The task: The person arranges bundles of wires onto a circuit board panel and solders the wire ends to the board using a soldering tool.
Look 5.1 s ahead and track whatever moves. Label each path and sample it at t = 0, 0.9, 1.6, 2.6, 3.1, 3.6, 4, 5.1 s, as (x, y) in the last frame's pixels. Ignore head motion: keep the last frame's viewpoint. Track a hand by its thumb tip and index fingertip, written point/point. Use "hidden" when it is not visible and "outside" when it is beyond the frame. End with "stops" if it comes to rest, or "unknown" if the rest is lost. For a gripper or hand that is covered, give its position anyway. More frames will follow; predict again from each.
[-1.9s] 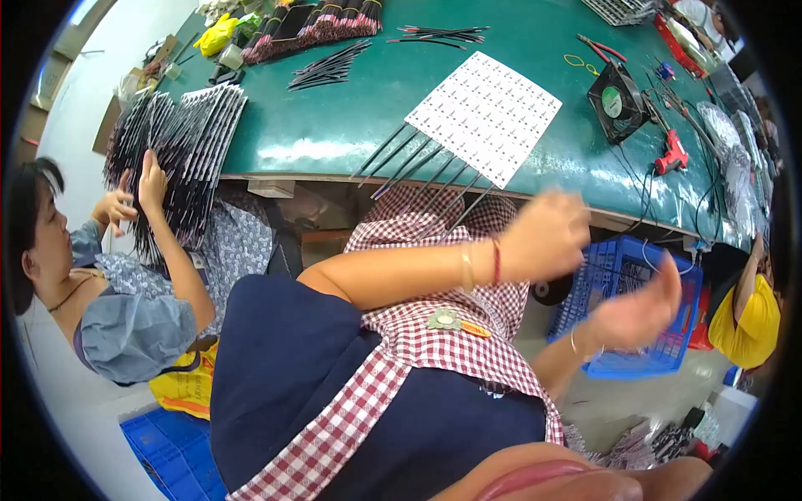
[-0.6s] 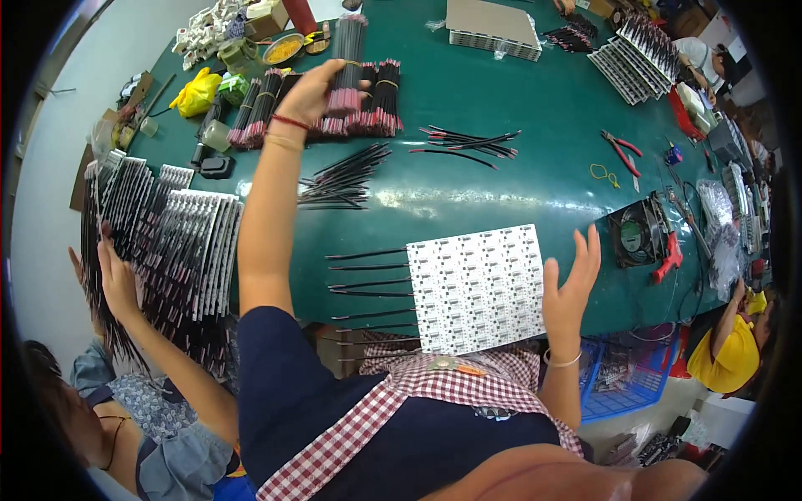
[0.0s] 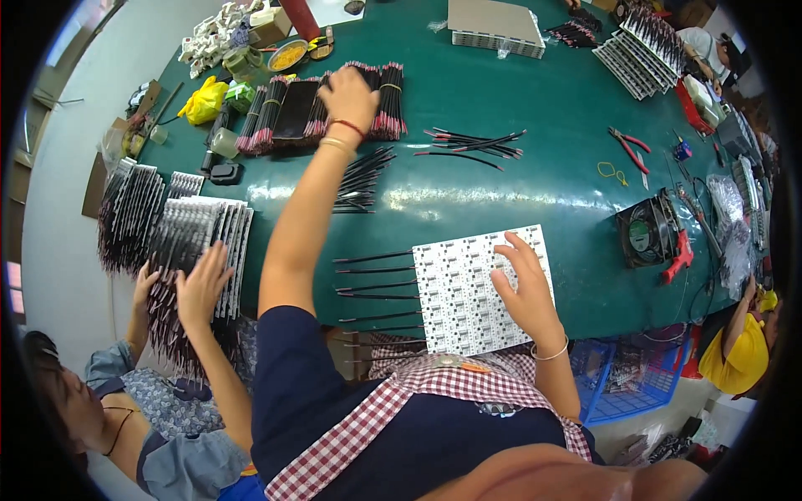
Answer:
large bundle of black wires with red tips: (353, 90) (497, 163) (516, 195) (477, 169) (475, 162) (493, 174) (495, 170) (487, 168)
yellow rubber band: (408, 102) (520, 181) (543, 199) (603, 174) (608, 179) stops
loose bunch of black wires with red tips: (472, 144) (472, 144) (472, 144) (472, 144) (500, 153) hidden hidden hidden
left hand: (379, 94)/(354, 77) (505, 196)/(502, 145) (525, 216)/(522, 180) (464, 181)/(484, 153) (477, 182)/(481, 144) (499, 193)/(494, 156) (497, 190)/(493, 145) (456, 135)/(453, 134)
right hand: (495, 274)/(500, 250) (513, 180)/(517, 171) (527, 204)/(535, 205) (607, 157)/(608, 156) (551, 135)/(551, 125) (568, 147)/(542, 147) (507, 185)/(498, 146) (516, 149)/(521, 134)

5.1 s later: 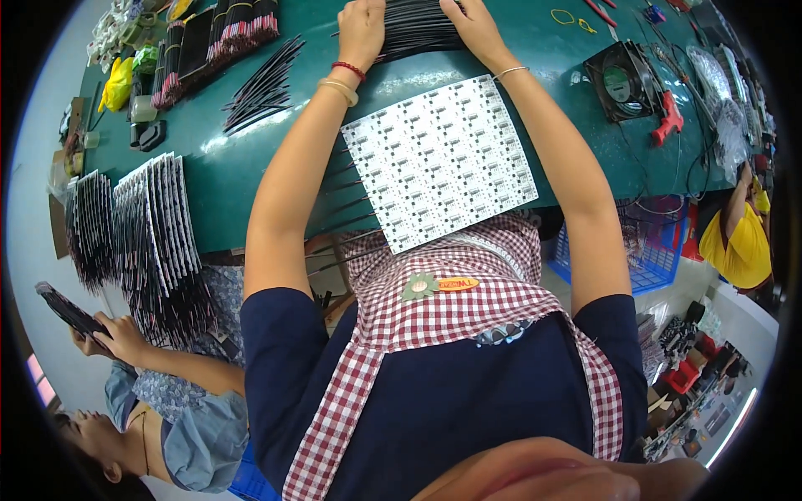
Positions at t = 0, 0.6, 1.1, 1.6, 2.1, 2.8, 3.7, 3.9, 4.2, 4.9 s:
large bundle of black wires with red tips: (414, 25) (413, 29) (442, 52) (417, 61) stops
red soldering gun: (669, 111) (669, 111) (690, 135) (676, 229) (566, 145) (504, 181) stops
white circuit board panel: (440, 163) (440, 163) (440, 163) (440, 163) (455, 153) (462, 166) stops
small handful of black wires with red tips: hidden hidden hidden (326, 153) (364, 140) (370, 134) (368, 147) stops
left hand: outside/(371, 2) (439, 46)/(440, 39) (430, 2)/outside (350, 148)/(337, 148) (391, 137)/(383, 132) (390, 128)/(377, 128) (394, 134)/(379, 139) unknown
right hand: (445, 0)/outside (694, 136)/(691, 138) (679, 132)/(679, 136) (681, 247)/(684, 203) (567, 154)/(558, 127) (490, 212)/(490, 203) (500, 208)/(504, 232) (503, 209)/(501, 217) (501, 207)/(499, 197) (498, 211)/(495, 202)

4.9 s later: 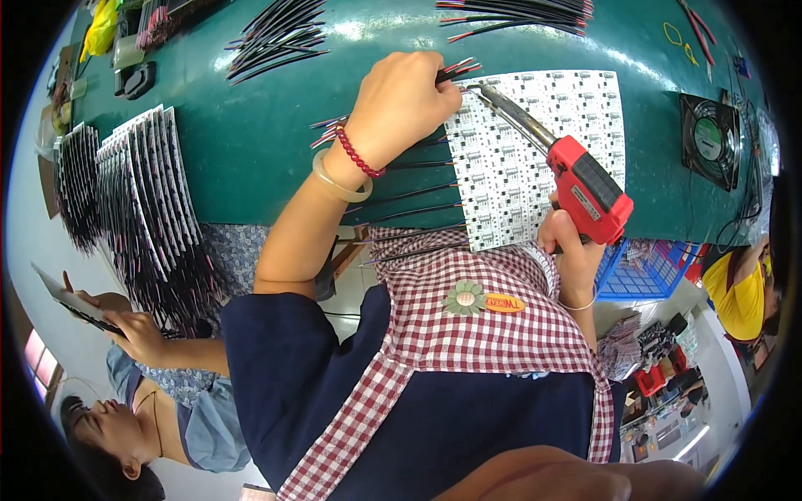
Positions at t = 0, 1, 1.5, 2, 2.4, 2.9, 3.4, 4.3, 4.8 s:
red soldering gun: (584, 187) (579, 196) (581, 196) (573, 208) (572, 213) (569, 211) (574, 210) (578, 217) (578, 216)
small handful of black wires with red tips: (411, 93) (407, 92) (407, 90) (405, 93) (404, 90) (404, 93) (403, 95) (402, 125) (398, 121)
left hand: (445, 83)/(425, 85) (443, 83)/(426, 87) (441, 80)/(426, 85) (442, 84)/(426, 86) (449, 84)/(427, 80) (444, 84)/(429, 87) (452, 82)/(432, 80) (444, 111)/(426, 108) (442, 105)/(424, 105)
right hand: (556, 211)/(552, 195) (542, 221)/(540, 214) (549, 218)/(542, 224) (537, 231)/(537, 216) (538, 236)/(544, 203) (531, 232)/(530, 230) (537, 232)/(541, 205) (551, 239)/(542, 204) (549, 241)/(542, 206)

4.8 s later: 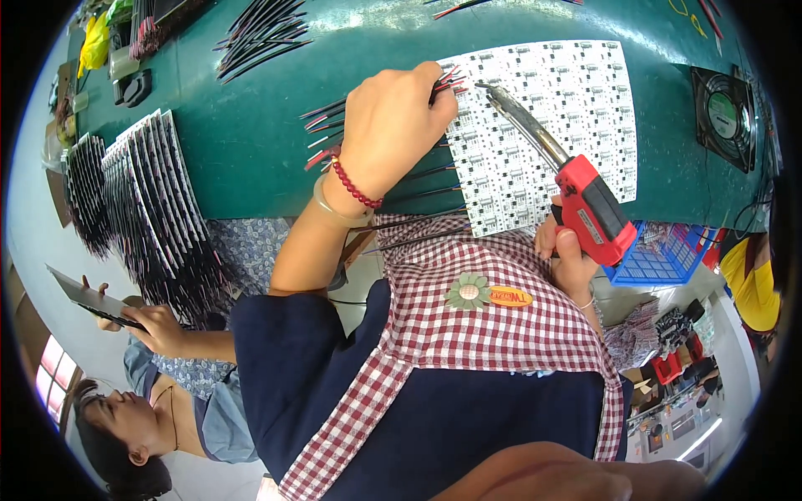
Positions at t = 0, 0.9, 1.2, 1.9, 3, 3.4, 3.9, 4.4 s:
small handful of black wires with red tips: (399, 114) (397, 112) (396, 111) (395, 106) (391, 99) stops
right hand: (560, 231)/(553, 195) (559, 227)/(556, 191) (552, 225)/(548, 195) (553, 224)/(550, 192) (560, 225)/(557, 194) (551, 224)/(545, 222) (549, 228)/(546, 212) (552, 228)/(552, 190)

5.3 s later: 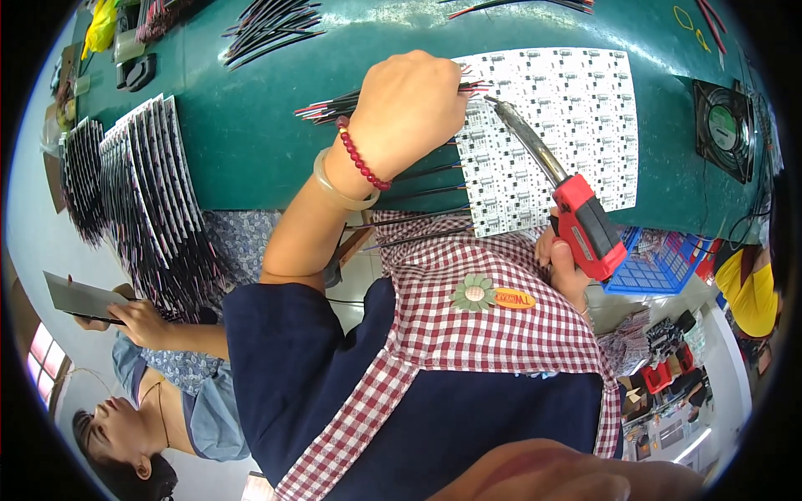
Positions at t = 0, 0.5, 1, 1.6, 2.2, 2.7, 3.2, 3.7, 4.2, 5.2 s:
red soldering gun: (585, 223) (585, 231) (597, 231) (582, 198) (589, 206) (602, 212) (595, 226) (584, 217) (579, 218) (603, 215)
small handful of black wires with red tips: (401, 99) (402, 98) (369, 72) (403, 111) (408, 110) (386, 107) (417, 140) (408, 135) (406, 133) (402, 131)
left hand: (458, 90)/(436, 93) (458, 89)/(436, 92) (400, 59)/(397, 52) (449, 92)/(437, 87) (457, 92)/(438, 93) (445, 88)/(431, 78) (462, 122)/(449, 114) (459, 108)/(436, 112) (455, 112)/(438, 114) (447, 112)/(435, 115)
right hand: (548, 240)/(549, 211) (546, 245)/(547, 229) (560, 248)/(562, 205) (550, 225)/(548, 191) (554, 226)/(549, 193) (570, 231)/(565, 194) (567, 248)/(559, 207) (554, 239)/(550, 203) (544, 238)/(541, 210) (583, 242)/(562, 200)

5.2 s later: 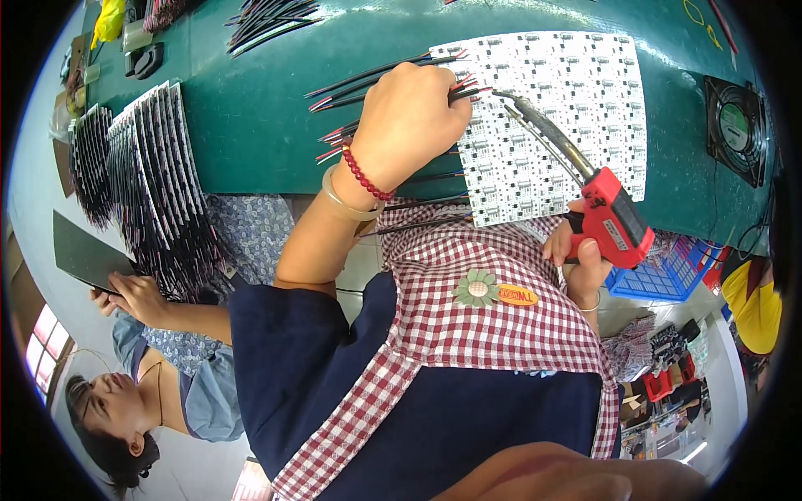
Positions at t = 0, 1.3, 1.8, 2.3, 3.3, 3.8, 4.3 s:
red soldering gun: (612, 214) (601, 217) (601, 229) (586, 227) (596, 236) (602, 239) (585, 235)
small handful of black wires with red tips: (407, 119) (402, 108) (400, 107) (400, 107) (400, 106) (402, 142) (413, 145)
left hand: (454, 102)/(442, 104) (455, 97)/(439, 102) (456, 97)/(438, 101) (462, 100)/(444, 99) (464, 96)/(440, 94) (454, 117)/(446, 112) (463, 123)/(448, 123)
right hand: (590, 241)/(571, 197) (577, 243)/(562, 205) (572, 251)/(560, 207) (548, 247)/(548, 212) (563, 255)/(562, 205) (574, 259)/(569, 207) (551, 249)/(549, 246)

